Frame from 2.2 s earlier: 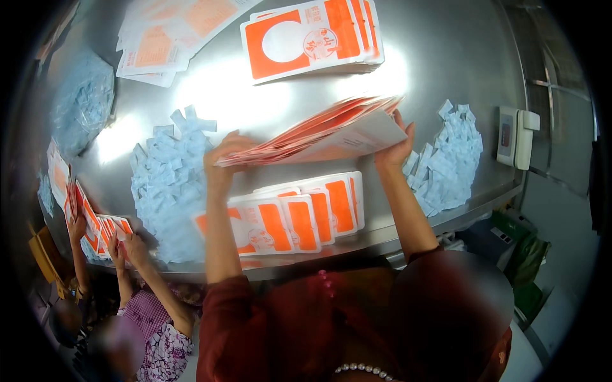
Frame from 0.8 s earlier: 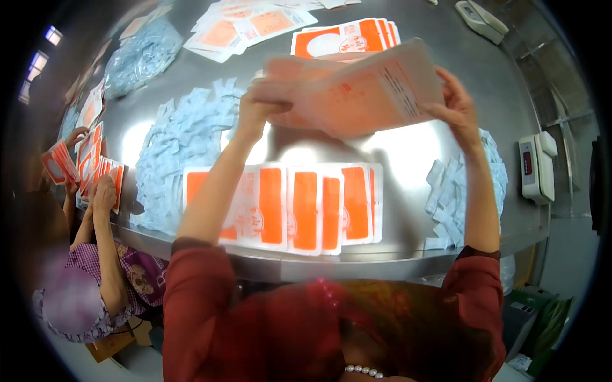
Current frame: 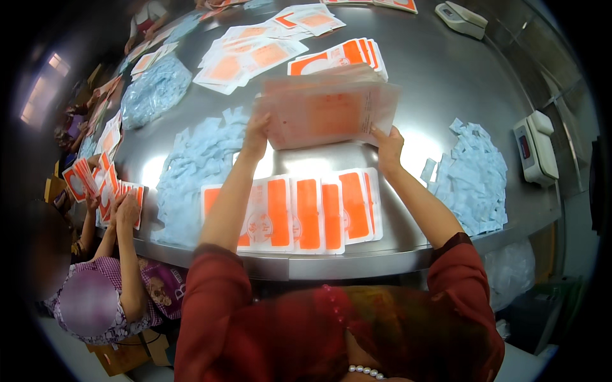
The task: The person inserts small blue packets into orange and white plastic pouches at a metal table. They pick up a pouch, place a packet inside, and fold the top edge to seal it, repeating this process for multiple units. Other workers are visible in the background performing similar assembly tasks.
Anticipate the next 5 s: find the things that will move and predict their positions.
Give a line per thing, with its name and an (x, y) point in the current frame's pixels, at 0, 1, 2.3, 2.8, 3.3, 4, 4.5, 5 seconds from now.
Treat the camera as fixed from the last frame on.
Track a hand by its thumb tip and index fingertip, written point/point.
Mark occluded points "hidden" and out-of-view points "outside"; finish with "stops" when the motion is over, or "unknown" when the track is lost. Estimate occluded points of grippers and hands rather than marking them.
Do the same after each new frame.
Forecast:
stack of orange and white pouches: (327, 108) (388, 146) (351, 136) (360, 118) (392, 117) (377, 133) stops
fanned row of orange and white pouches: (282, 214) (282, 214) (282, 214) (282, 214) (282, 214) (279, 218) (265, 222) (273, 220)
orange and white pouch: hidden hidden hidden hidden hidden hidden (328, 217) (317, 207)
left hand: (269, 114)/(272, 103) (372, 183)/(384, 176) (315, 126)/(316, 115) (321, 111)/(316, 97) (333, 95)/(343, 60) (290, 169)/(285, 173) (206, 170)/(238, 181) (253, 163)/(280, 151)
right hand: (375, 127)/(375, 125) (410, 137)/(394, 136) (397, 151)/(391, 109) (399, 139)/(402, 120) (422, 126)/(424, 118) (358, 200)/(361, 187) (339, 212)/(339, 212) (316, 213)/(336, 216)

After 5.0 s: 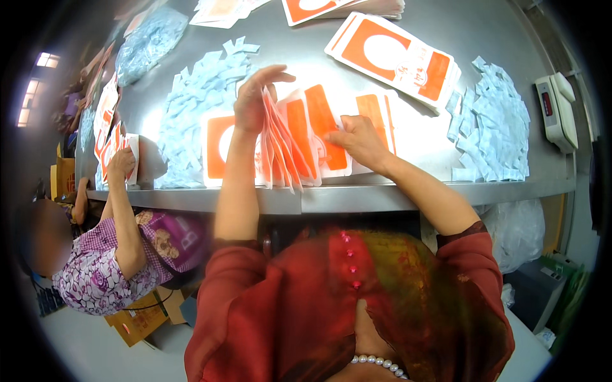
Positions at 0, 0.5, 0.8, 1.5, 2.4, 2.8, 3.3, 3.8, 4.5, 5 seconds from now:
stack of orange and white pouches: (394, 60) (394, 60) (394, 60) (394, 60) (394, 60) (394, 60) (393, 61) (393, 63) (393, 56) (436, 64)
fanned row of orange and white pouches: (275, 143) (281, 137) (281, 140) (298, 157) (299, 151) (310, 154) (281, 149) (274, 143) (268, 149) (273, 162)
orange and white pouch: (327, 129) (325, 133) (333, 129) (331, 144) (324, 143) (338, 166) hidden hidden hidden hidden
left hand: (250, 78)/(282, 69) (266, 83)/(291, 76) (291, 93)/(293, 73) (315, 134)/(321, 130) (301, 160)/(296, 154) (354, 140)/(349, 123) (353, 135)/(334, 130) (351, 134)/(334, 130) (335, 145)/(332, 139) (316, 131)/(325, 132)
right hand: (326, 135)/(350, 139) (323, 132)/(330, 143) (334, 125)/(347, 135) (327, 142)/(328, 146) (341, 135)/(349, 146) (333, 148)/(336, 154) (444, 64)/(455, 65) (424, 64)/(427, 44) (421, 47)/(414, 29) (476, 51)/(468, 28)

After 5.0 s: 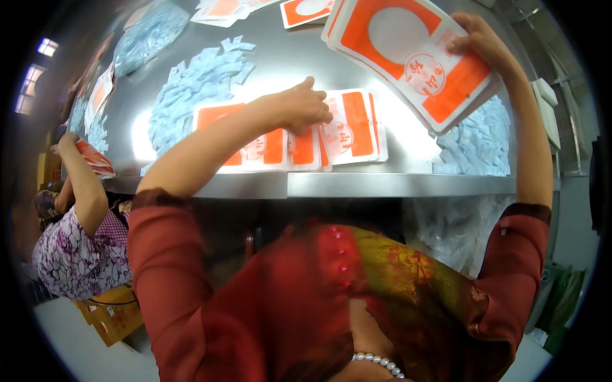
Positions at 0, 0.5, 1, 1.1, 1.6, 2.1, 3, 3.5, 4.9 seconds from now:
stack of orange and white pouches: (411, 55) (421, 84) (349, 82) (329, 96) (324, 130) (371, 147) stops
fanned row of orange and white pouches: (258, 145) (245, 143) (228, 149) (221, 151) (243, 127) (268, 133) (255, 130) (261, 121) (268, 119)
left hand: (301, 121)/(310, 123) (277, 118)/(270, 122) (215, 141)/(206, 141) (205, 147)/(196, 149) (260, 103)/(262, 101) (292, 108)/(301, 108) (344, 87)/(338, 80) (338, 101)/(350, 90) (343, 127)/(329, 115)
right hand: (450, 46)/(443, 28) (467, 85)/(455, 67) (393, 69)/(377, 50) (366, 79)/(354, 65) (343, 104)/(338, 90) (380, 89)/(388, 89) (365, 101)/(367, 110) (353, 116)/(364, 124) (370, 105)/(376, 110)

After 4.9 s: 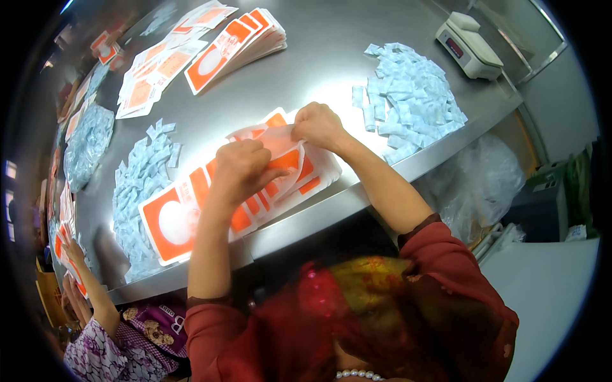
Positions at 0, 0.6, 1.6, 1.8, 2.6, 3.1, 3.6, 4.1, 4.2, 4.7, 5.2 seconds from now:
fanned row of orange and white pouches: (206, 196) (204, 210) (201, 213) (198, 213) (200, 206) (201, 208) (202, 214) (197, 216) (198, 215) (209, 202) (212, 197)
orange and white pouch: (282, 162) (281, 162) (272, 180) (267, 186) hidden hidden hidden hidden hidden hidden hidden
orange and white pouch: hidden hidden (291, 148) (290, 148) (277, 164) (285, 176) (278, 166) (283, 164) (286, 163) (291, 155) (287, 150)
orange and white pouch: hidden hidden hidden hidden hidden hidden hidden hidden hidden (233, 40) (238, 56)
small blue packet: (359, 96) (352, 107) hidden hidden hidden hidden hidden hidden hidden hidden hidden
small blue packet: hidden hidden (359, 96) (359, 96) (359, 96) (359, 96) (359, 96) (308, 107) (285, 130) hidden hidden
left hand: (276, 170)/(256, 167) (284, 171)/(255, 163) (280, 182)/(254, 160) (278, 177)/(248, 160) (256, 150)/(261, 144) (261, 151)/(258, 157) (276, 169)/(262, 164) (282, 167)/(265, 162) (283, 167)/(267, 162) (290, 163)/(281, 153) (291, 160)/(281, 156)
right hand: (293, 135)/(301, 136) (351, 107)/(350, 92) (298, 135)/(307, 133) (295, 138)/(299, 129) (272, 155)/(287, 161) (289, 149)/(299, 149) (297, 103)/(315, 114) (318, 105)/(306, 89) (295, 126)/(284, 106) (255, 20)/(264, 23) (247, 50)/(248, 39)

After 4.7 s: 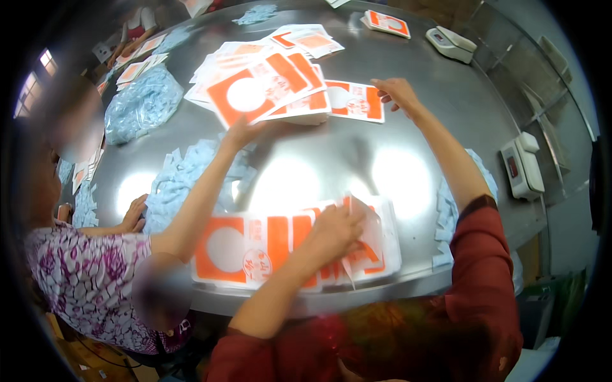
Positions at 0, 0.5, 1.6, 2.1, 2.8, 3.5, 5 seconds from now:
fanned row of orange and white pouches: (268, 248) (267, 239) (277, 227) (283, 228) (263, 234) (263, 237) (271, 244)
orange and white pouch: (361, 239) (355, 228) (349, 233) (353, 229) hidden hidden hidden
orange and white pouch: (349, 100) (331, 105) (205, 165) (146, 169) hidden hidden hidden
orange and white pouch: hidden hidden hidden hidden (345, 223) (349, 237) (346, 241)
left hand: (357, 245)/(355, 234) (355, 239)/(348, 232) (367, 223)/(369, 193) (363, 218)/(363, 200) (341, 231)/(332, 222) (351, 231)/(351, 225) (344, 252)/(333, 237)
right hand: (373, 88)/(377, 93) (340, 102)/(344, 91) (186, 154)/(185, 149) (183, 119)/(169, 104) (360, 218)/(369, 217) (345, 206)/(338, 208) (440, 206)/(437, 198)

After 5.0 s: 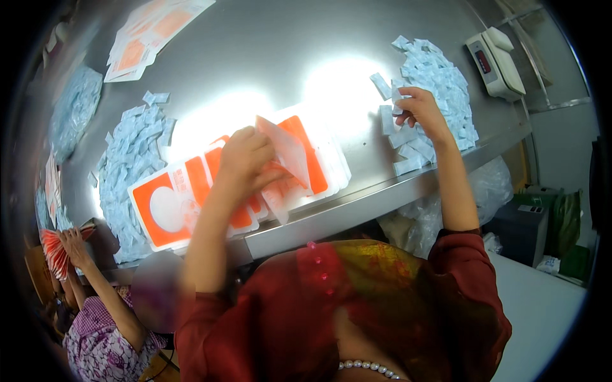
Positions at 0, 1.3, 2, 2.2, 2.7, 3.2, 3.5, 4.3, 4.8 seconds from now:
orange and white pouch: (285, 162) (270, 192) hidden hidden hidden hidden hidden hidden hidden
orange and white pouch: hidden (299, 159) (293, 166) (298, 164) (298, 167) (292, 173) (297, 169) (292, 163) (291, 163)
left hand: (286, 176)/(268, 162) (293, 153)/(267, 158) (281, 159)/(293, 139) (282, 160)/(285, 146) (280, 151)/(288, 141) (270, 161)/(280, 150) (286, 169)/(287, 159) (277, 167)/(262, 171) (277, 171)/(262, 169)
right hand: (399, 103)/(395, 94) (326, 150)/(331, 143) (307, 145)/(302, 152) (311, 152)/(308, 151) (309, 155)/(320, 163) (291, 152)/(305, 163) (299, 158)/(311, 164) (379, 83)/(375, 69) (306, 136)/(311, 117)

